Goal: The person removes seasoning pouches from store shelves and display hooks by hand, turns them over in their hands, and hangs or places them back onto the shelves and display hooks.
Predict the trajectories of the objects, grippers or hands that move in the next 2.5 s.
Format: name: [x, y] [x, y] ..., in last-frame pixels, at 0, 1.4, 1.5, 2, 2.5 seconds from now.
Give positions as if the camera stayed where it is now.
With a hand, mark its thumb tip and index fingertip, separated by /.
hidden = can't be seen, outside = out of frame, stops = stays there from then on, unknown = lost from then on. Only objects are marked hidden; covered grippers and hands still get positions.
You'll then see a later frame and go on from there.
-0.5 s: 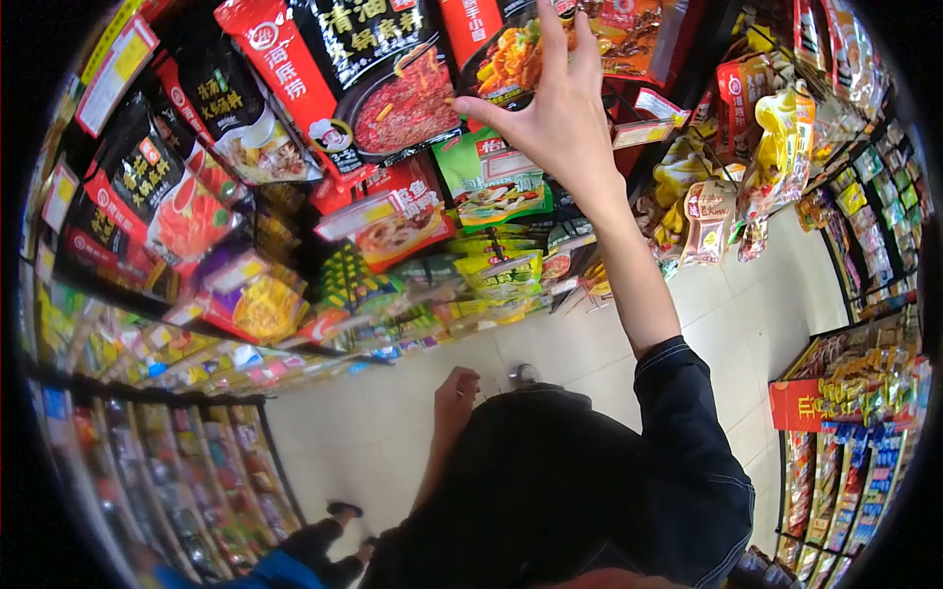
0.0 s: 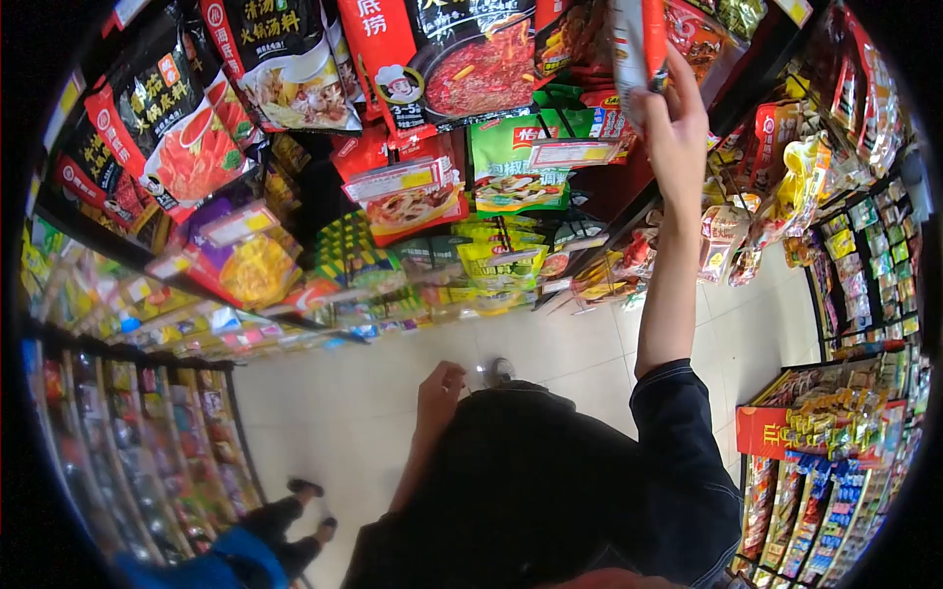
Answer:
black and red seasoning pouch with orange stir-fry picture: [638, 37] [660, 41] [620, 30] [594, 22] [594, 22]
left hand: [458, 377]/[460, 373] [557, 253]/[564, 241] [552, 257]/[559, 245] [508, 292]/[512, 286] [454, 286]/[455, 280]
right hand: [638, 90]/[654, 44] [676, 94]/[687, 55] [629, 98]/[664, 52] [626, 71]/[700, 27] [643, 84]/[688, 44]

